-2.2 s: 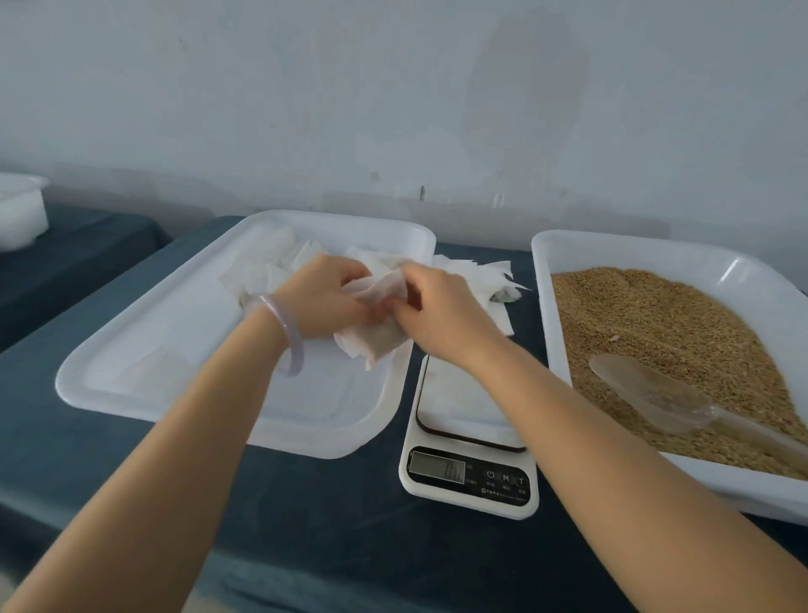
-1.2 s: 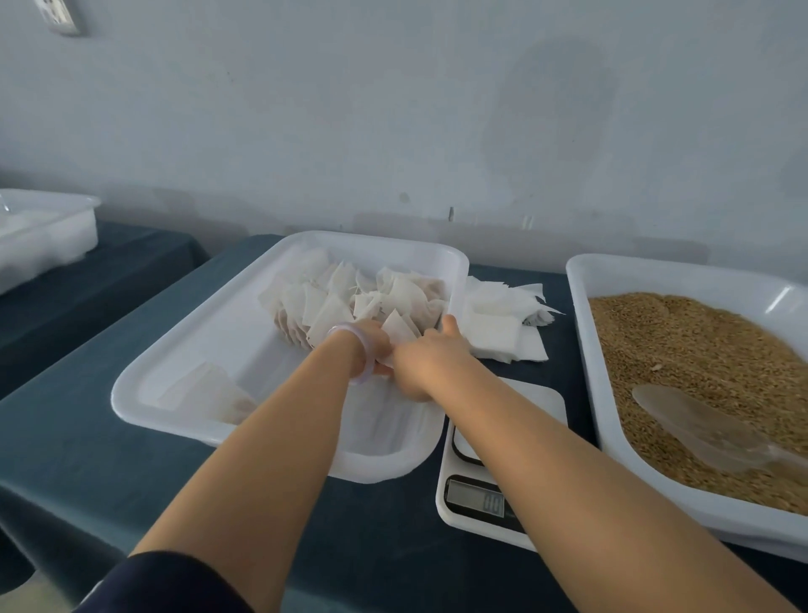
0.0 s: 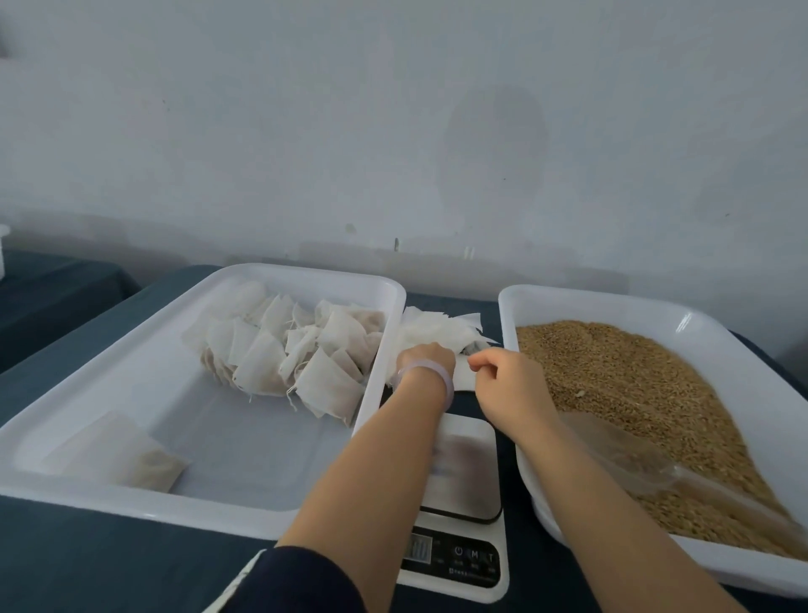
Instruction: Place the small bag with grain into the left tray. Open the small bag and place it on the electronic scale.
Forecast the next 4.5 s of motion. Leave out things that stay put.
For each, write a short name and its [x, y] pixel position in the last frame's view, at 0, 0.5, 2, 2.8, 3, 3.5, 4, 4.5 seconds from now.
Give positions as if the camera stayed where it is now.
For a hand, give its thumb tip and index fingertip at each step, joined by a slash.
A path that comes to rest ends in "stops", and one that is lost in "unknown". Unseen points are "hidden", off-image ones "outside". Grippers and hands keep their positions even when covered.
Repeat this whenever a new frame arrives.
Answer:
small white drawstring bag: [457, 367] [450, 375] [446, 397] [464, 397] [467, 387] [464, 393] [448, 412] [461, 400]
left hand: [427, 386]/[430, 376] [436, 341]/[436, 354] [482, 359]/[461, 344] [474, 399]/[461, 398] [471, 385]/[469, 374] [488, 361]/[493, 393] [469, 398]/[480, 407] [476, 445]/[472, 416]
right hand: [487, 365]/[467, 356] [486, 337]/[477, 338] [455, 379]/[451, 372] [490, 360]/[495, 395] [495, 386]/[477, 392] [466, 391]/[465, 388] [460, 421]/[474, 424] [482, 413]/[451, 405]

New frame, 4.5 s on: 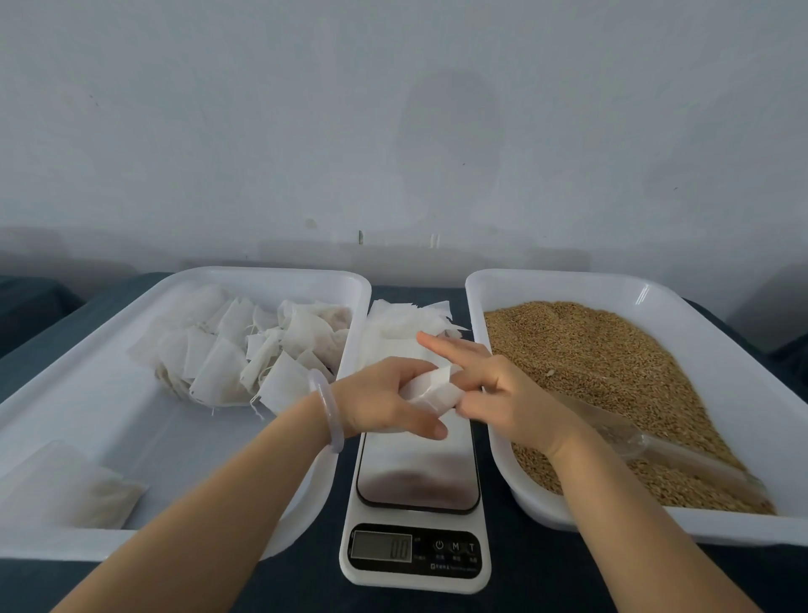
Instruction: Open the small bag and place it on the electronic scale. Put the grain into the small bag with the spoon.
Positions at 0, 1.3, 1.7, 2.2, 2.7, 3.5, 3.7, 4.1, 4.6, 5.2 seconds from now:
small white drawstring bag: [431, 392] [423, 410] [432, 402] [433, 399] [426, 402] [546, 369] [553, 377] [546, 382] [559, 393] [579, 413]
clear plastic scoop: [624, 439] [624, 439] [626, 439] [605, 424] [638, 431] [694, 408] [733, 390] [734, 390] [736, 398] [707, 394]
left hand: [448, 437]/[442, 408] [442, 446]/[466, 417] [461, 445]/[472, 405] [459, 426]/[467, 406] [457, 386]/[471, 403] [566, 362]/[571, 381] [576, 372]/[580, 366] [597, 382]/[573, 359] [609, 403]/[591, 372] [611, 443]/[570, 385]
right hand: [453, 403]/[422, 398] [554, 409]/[543, 390] [653, 464]/[648, 438] [627, 421]/[608, 401] [671, 427]/[654, 399] [745, 408]/[727, 381] [780, 397]/[760, 371] [782, 386]/[770, 361] [770, 380]/[764, 364] [736, 365]/[703, 344]

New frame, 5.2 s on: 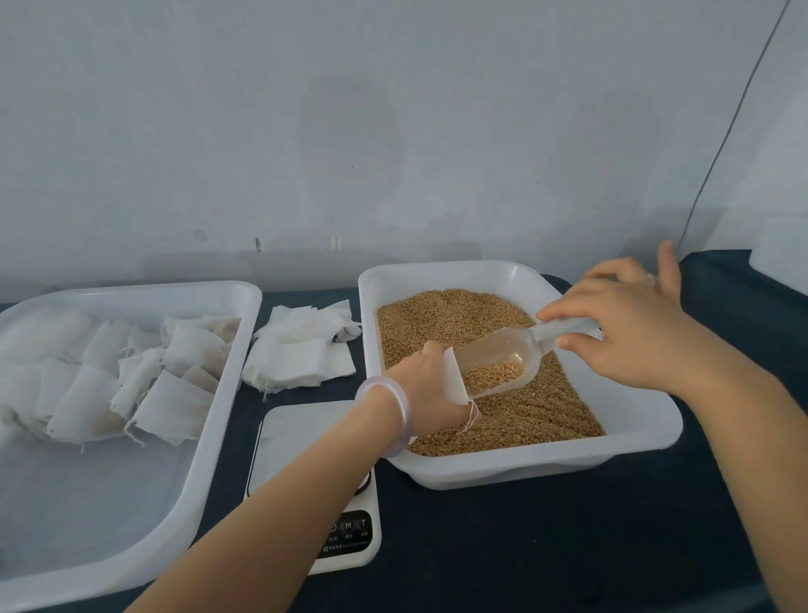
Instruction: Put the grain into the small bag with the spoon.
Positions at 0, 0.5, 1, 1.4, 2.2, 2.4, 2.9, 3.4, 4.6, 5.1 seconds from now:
small white drawstring bag: [452, 384] [447, 389] [441, 388] [437, 382] [442, 389] [444, 389] [438, 381] [419, 373] [433, 383] [422, 373]
clear plastic scoop: [520, 350] [509, 338] [560, 330] [504, 399] [526, 329] [521, 320] [519, 323] [484, 388] [504, 317] [509, 389]
left hand: [477, 405]/[445, 361] [476, 396]/[441, 365] [465, 375]/[434, 368] [462, 368]/[429, 367] [460, 381]/[433, 371] [460, 384]/[435, 369] [455, 371]/[429, 365] [439, 363]/[418, 363] [450, 373]/[426, 364] [439, 361]/[419, 364]
right hand: [552, 325]/[529, 311] [538, 313]/[516, 292] [604, 312]/[593, 287] [523, 380]/[510, 356] [577, 313]/[560, 288] [570, 305]/[551, 277] [568, 313]/[554, 284] [510, 373]/[500, 351] [549, 301]/[532, 272] [527, 371]/[515, 349]

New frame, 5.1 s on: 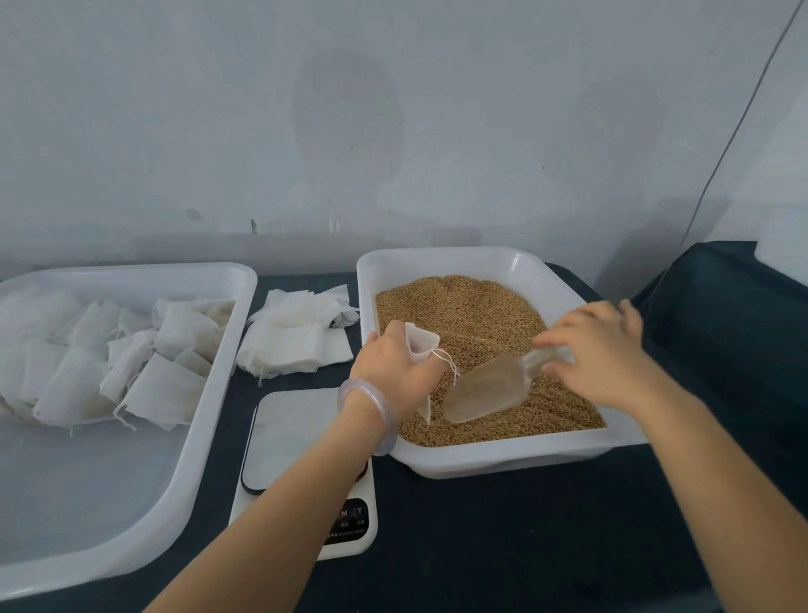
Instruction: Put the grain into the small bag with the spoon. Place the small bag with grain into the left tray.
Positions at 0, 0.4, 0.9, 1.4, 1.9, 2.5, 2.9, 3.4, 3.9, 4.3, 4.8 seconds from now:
small white drawstring bag: [422, 360] [426, 365] [428, 373] [429, 371] [418, 365] [349, 343] [308, 373] [307, 407] [310, 408] [303, 395] [305, 395]
clear plastic scoop: [510, 378] [518, 362] [512, 308] [510, 307] [488, 384] [495, 382] stops
left hand: [440, 348]/[418, 351] [442, 354]/[422, 353] [441, 360]/[431, 352] [440, 359]/[424, 350] [413, 330]/[417, 349] [364, 297]/[352, 324] [311, 392]/[292, 378] [301, 398]/[287, 406] [307, 402]/[286, 405] [305, 387]/[306, 371] [304, 385]/[308, 365]
right hand: [530, 360]/[518, 338] [556, 351]/[545, 327] [560, 284]/[545, 255] [557, 295]/[547, 266] [509, 389]/[514, 385] [341, 349]/[350, 354] [336, 361]/[330, 374] [321, 398]/[330, 405] [329, 388]/[321, 395] [296, 414]/[311, 391] [293, 414]/[311, 389]

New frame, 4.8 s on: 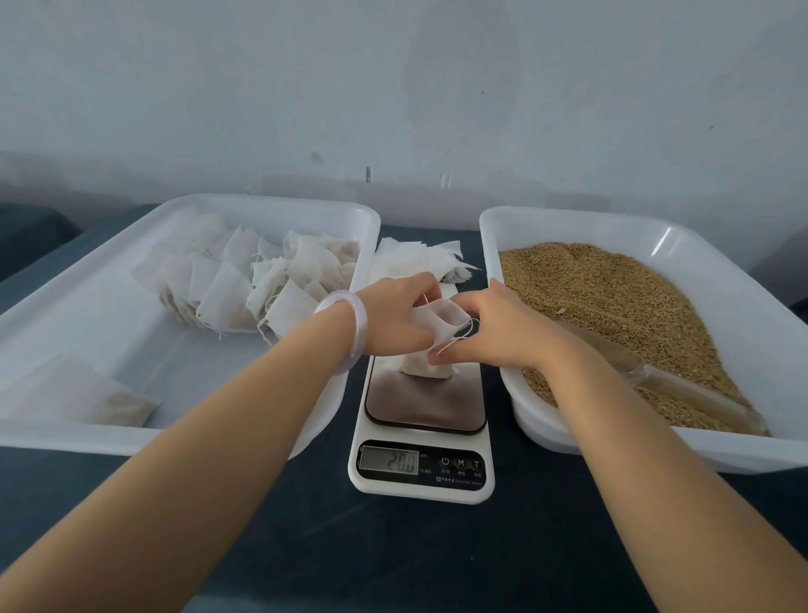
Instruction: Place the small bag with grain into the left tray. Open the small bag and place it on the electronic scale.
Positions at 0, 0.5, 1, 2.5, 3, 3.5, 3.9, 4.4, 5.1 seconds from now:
small white drawstring bag: [433, 339] [434, 338] [435, 337] [316, 319] [312, 298] [321, 318] [325, 319] [296, 300] [296, 300]
small white drawstring bag: hidden hidden hidden hidden hidden hidden [426, 282] [431, 268] [463, 266]
left hand: [432, 329]/[438, 310] [433, 329]/[439, 312] [435, 330]/[441, 313] [302, 288]/[306, 290] [306, 304]/[307, 314] [307, 264]/[301, 245] [331, 273]/[340, 272] [375, 240]/[371, 231] [448, 258]/[451, 256]
right hand: [421, 355]/[437, 335] [420, 353]/[429, 329] [420, 353]/[427, 325] [325, 292]/[318, 308] [310, 326]/[322, 296] [394, 263]/[389, 264] [410, 306]/[407, 302] [452, 241]/[451, 263] [484, 252]/[471, 255]

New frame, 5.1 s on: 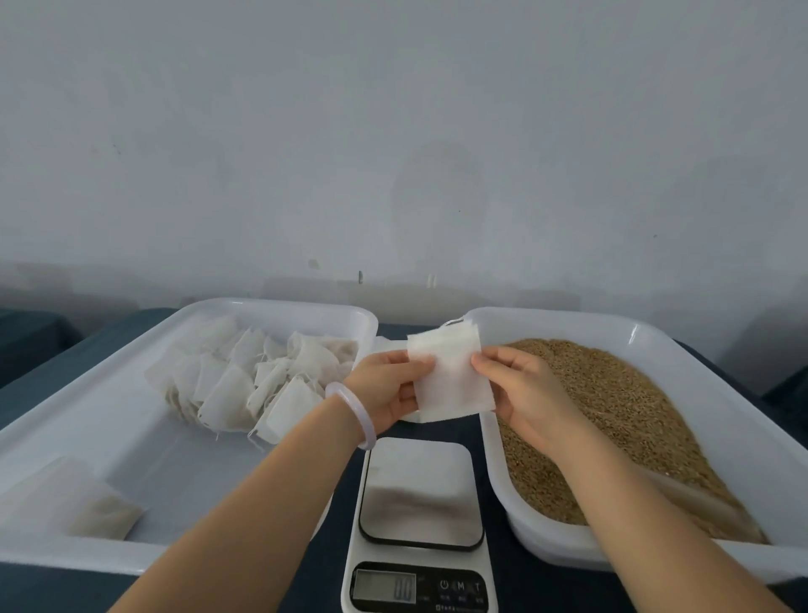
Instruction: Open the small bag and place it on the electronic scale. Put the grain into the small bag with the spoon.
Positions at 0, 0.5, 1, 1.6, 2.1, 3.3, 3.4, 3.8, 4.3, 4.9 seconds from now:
small white drawstring bag: [449, 372] [436, 399] [441, 402] [441, 389] [434, 426] [425, 416] [426, 410] [427, 412] [512, 368] [577, 413]
clear plastic scoop: [650, 483] [650, 483] [650, 483] [650, 483] [650, 483] [610, 468] [609, 453] [592, 451] [649, 436] [704, 406]
left hand: [435, 364]/[439, 362] [446, 389]/[447, 381] [449, 385]/[442, 378] [451, 415]/[447, 381] [436, 443]/[468, 431] [478, 387]/[458, 415] [470, 385]/[458, 410] [483, 404]/[461, 403] [561, 400]/[514, 358] [615, 454]/[567, 396]
right hand: [468, 359]/[456, 363] [450, 384]/[451, 364] [456, 375]/[455, 385] [456, 374]/[445, 386] [445, 414]/[467, 430] [627, 493]/[614, 460] [631, 475]/[614, 447] [598, 448]/[576, 421] [668, 442]/[644, 408] [730, 397]/[702, 370]

